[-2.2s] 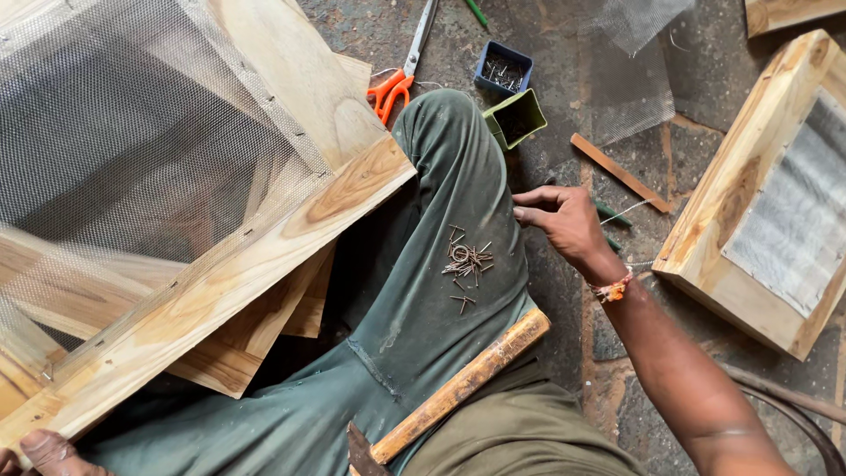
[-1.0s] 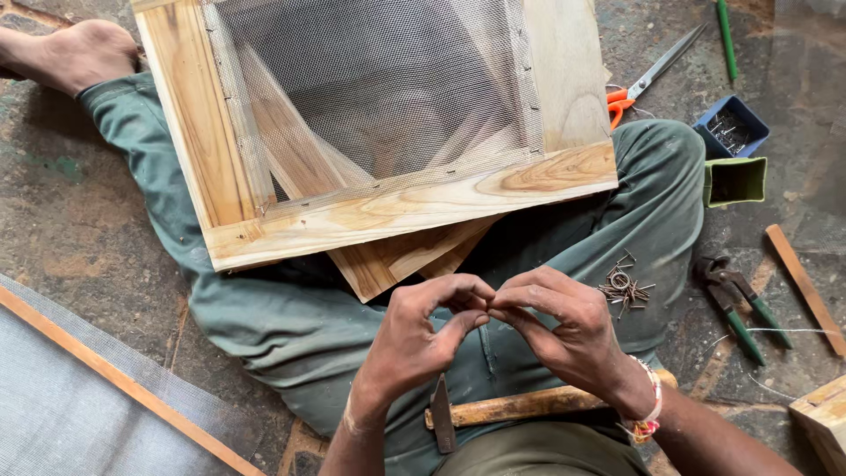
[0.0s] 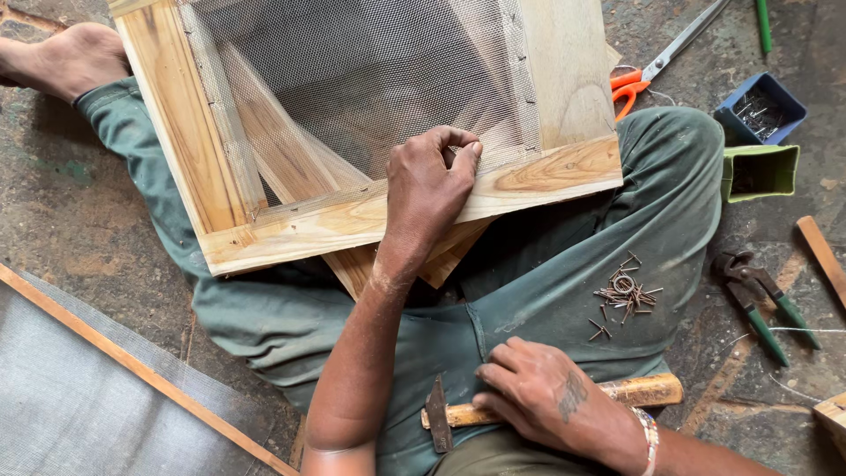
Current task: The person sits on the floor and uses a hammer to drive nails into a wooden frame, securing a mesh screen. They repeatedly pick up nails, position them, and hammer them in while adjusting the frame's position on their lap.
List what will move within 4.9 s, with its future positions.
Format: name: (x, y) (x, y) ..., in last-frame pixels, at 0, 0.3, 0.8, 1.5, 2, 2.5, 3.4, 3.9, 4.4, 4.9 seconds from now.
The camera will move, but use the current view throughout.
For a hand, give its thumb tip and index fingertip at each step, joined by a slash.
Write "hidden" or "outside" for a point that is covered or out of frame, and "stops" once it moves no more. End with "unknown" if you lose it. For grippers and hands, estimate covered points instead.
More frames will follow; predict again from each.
hammer with wooden handle: (539, 403) (539, 402) (593, 368) (605, 101) (642, 97) (660, 151) (657, 188) (662, 191) (630, 188) (628, 179)
right hand: (480, 404)/(491, 382) (498, 429)/(508, 403) (549, 382)/(553, 351) (563, 119)/(544, 74) (562, 120)/(543, 80) (597, 150)/(589, 106) (583, 174)/(571, 120) (588, 175)/(583, 126) (581, 173)/(572, 135) (574, 173)/(567, 139)

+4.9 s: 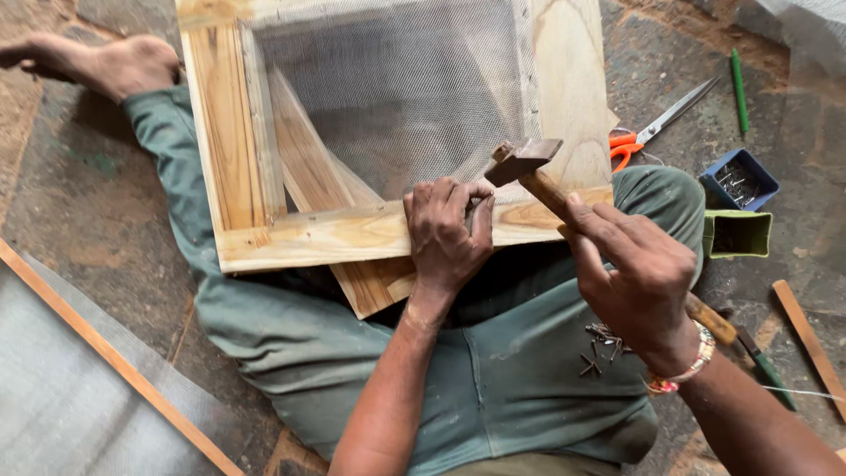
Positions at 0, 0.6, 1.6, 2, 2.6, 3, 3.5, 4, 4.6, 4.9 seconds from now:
wooden frame with mesh screen: (394, 103) (394, 103) (394, 103) (394, 103) (394, 103) (394, 103) (394, 103) (411, 111) (394, 110) (397, 123)
hammer with wooden handle: (615, 245) (621, 232) (656, 237) (643, 221) (630, 243) (632, 229) (572, 346) (545, 445) (533, 437) (533, 437)
left hand: (491, 200)/(483, 195) (477, 193)/(475, 177) (476, 192)/(472, 172) (472, 192)/(468, 169) (471, 190)/(466, 169) (467, 191)/(463, 170) (230, 211)/(193, 209) (268, 221)/(247, 210) (284, 228)/(259, 223) (320, 264)/(289, 261)
right hand: (568, 234)/(565, 205) (584, 222)/(583, 202) (588, 215)/(576, 194) (586, 202)/(569, 184) (598, 218)/(570, 199) (600, 212)/(578, 201) (545, 346)/(529, 314) (499, 407)/(501, 372) (559, 189)/(552, 180) (580, 167)/(576, 160)

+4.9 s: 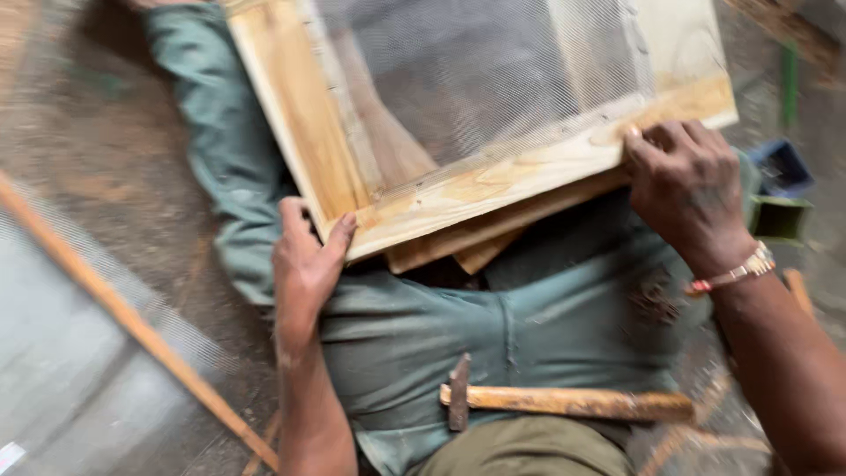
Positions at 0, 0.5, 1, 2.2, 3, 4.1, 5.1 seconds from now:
wooden frame with mesh screen: (476, 69) (472, 91) stops
hammer with wooden handle: (558, 402) (558, 402) (558, 402) (558, 402) (558, 402) (600, 354) (535, 99)
small nail: hidden hidden (661, 286) (541, 301) (447, 168) (443, 169) (438, 163)
left hand: (347, 215)/(310, 208) (333, 203)/(274, 186) (349, 205)/(286, 187) (538, 301)/(538, 291) (446, 170)/(441, 167) (443, 172)/(435, 175) (437, 170)/(420, 178)
right hand: (630, 147)/(625, 140) (695, 260)/(695, 256) (664, 289)/(673, 286) (548, 315)/(559, 302) (500, 373)/(507, 362) (536, 366)/(535, 336) (497, 123)/(478, 97)

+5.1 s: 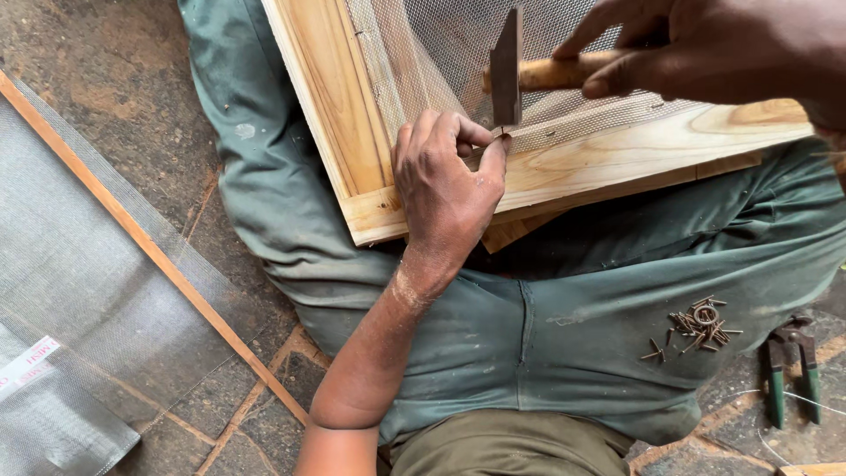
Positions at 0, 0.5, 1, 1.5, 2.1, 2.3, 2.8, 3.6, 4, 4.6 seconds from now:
hammer with wooden handle: (648, 69) (649, 61) (673, 88) (714, 272) (705, 272) (704, 271) (697, 267) (637, 242) (628, 242) (626, 240)
small nail: (502, 134) (503, 134) (506, 127) (513, 135) (522, 144) (525, 147) (526, 151) (513, 158) (508, 159) (505, 161)
left hand: (499, 140)/(478, 148) (500, 142)/(479, 150) (507, 149)/(498, 129) (499, 147)/(492, 149) (515, 149)/(510, 146) (518, 149)/(513, 146) (522, 151)/(514, 147) (512, 161)/(503, 154) (513, 158)/(499, 154) (508, 157)/(496, 154)
right hand: (588, 92)/(570, 51) (594, 92)/(574, 54) (620, 108)/(614, 60) (651, 237)/(657, 191) (650, 243)/(654, 197) (650, 244)/(653, 197) (650, 238)/(653, 210) (590, 208)/(601, 177) (579, 208)/(580, 172) (597, 207)/(579, 174)

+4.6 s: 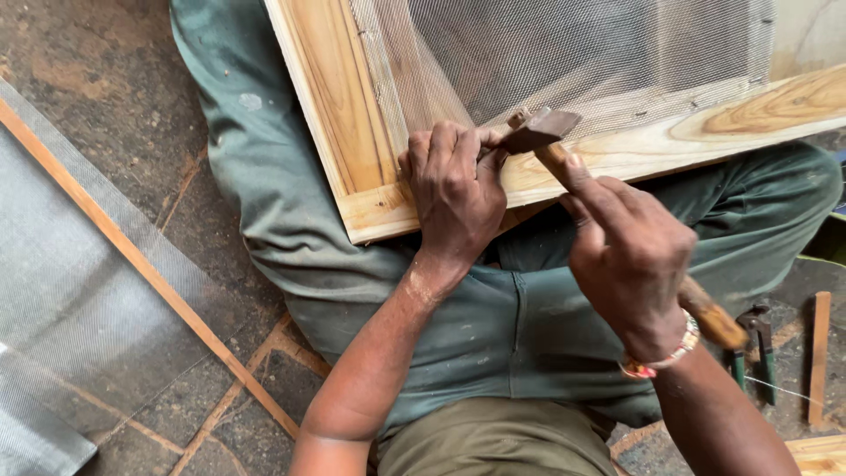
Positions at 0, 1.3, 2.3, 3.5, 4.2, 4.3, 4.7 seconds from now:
hammer with wooden handle: (621, 225) (626, 204) (645, 233) (557, 394) stops
small nail: (502, 148) hidden hidden (535, 144) stops
left hand: (505, 144)/(493, 141) (446, 129)/(440, 114) (446, 129)/(439, 117) (460, 116)/(454, 106) stops
right hand: (591, 194)/(578, 160) (596, 197)/(578, 162) (594, 198)/(566, 163) (648, 343)/(655, 332) (689, 327)/(705, 325) (686, 329)/(705, 325) (678, 323)/(696, 320)

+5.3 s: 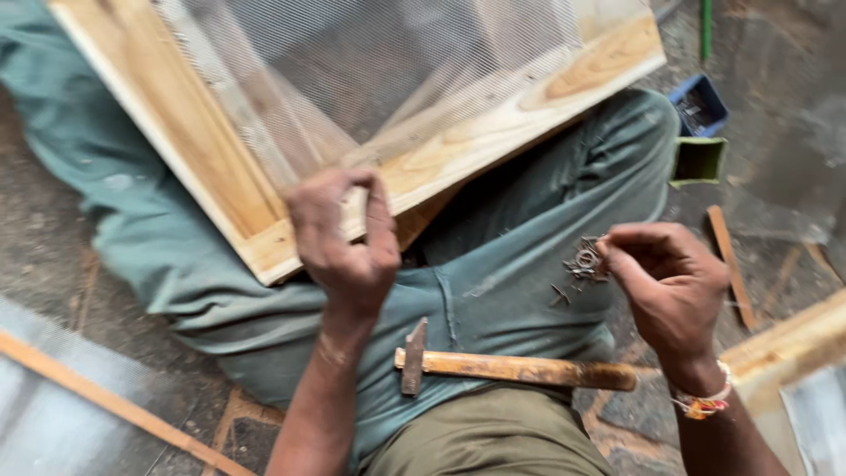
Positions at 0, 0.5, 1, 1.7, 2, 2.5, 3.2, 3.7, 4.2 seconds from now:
wooden frame with mesh screen: (370, 56) (370, 56) (370, 56) (347, 39) (371, 51) (360, 49) (364, 49) (369, 59) (369, 61)
small nail: (599, 241) (452, 278) (358, 260) hidden hidden hidden (402, 129) stops
left hand: (372, 187)/(362, 182) (449, 287)/(446, 270) (354, 272)/(351, 268) (217, 236)/(212, 232) (232, 244)/(226, 241) (196, 206)/(189, 206) (404, 130)/(396, 129) (401, 134)/(394, 138) (403, 134)/(394, 137)
right hand: (607, 246)/(616, 230) (461, 283)/(467, 270) (460, 283)/(465, 250) (466, 212)/(478, 168) (549, 152)/(625, 56) (529, 163)/(599, 86) (526, 191)/(583, 119) stops

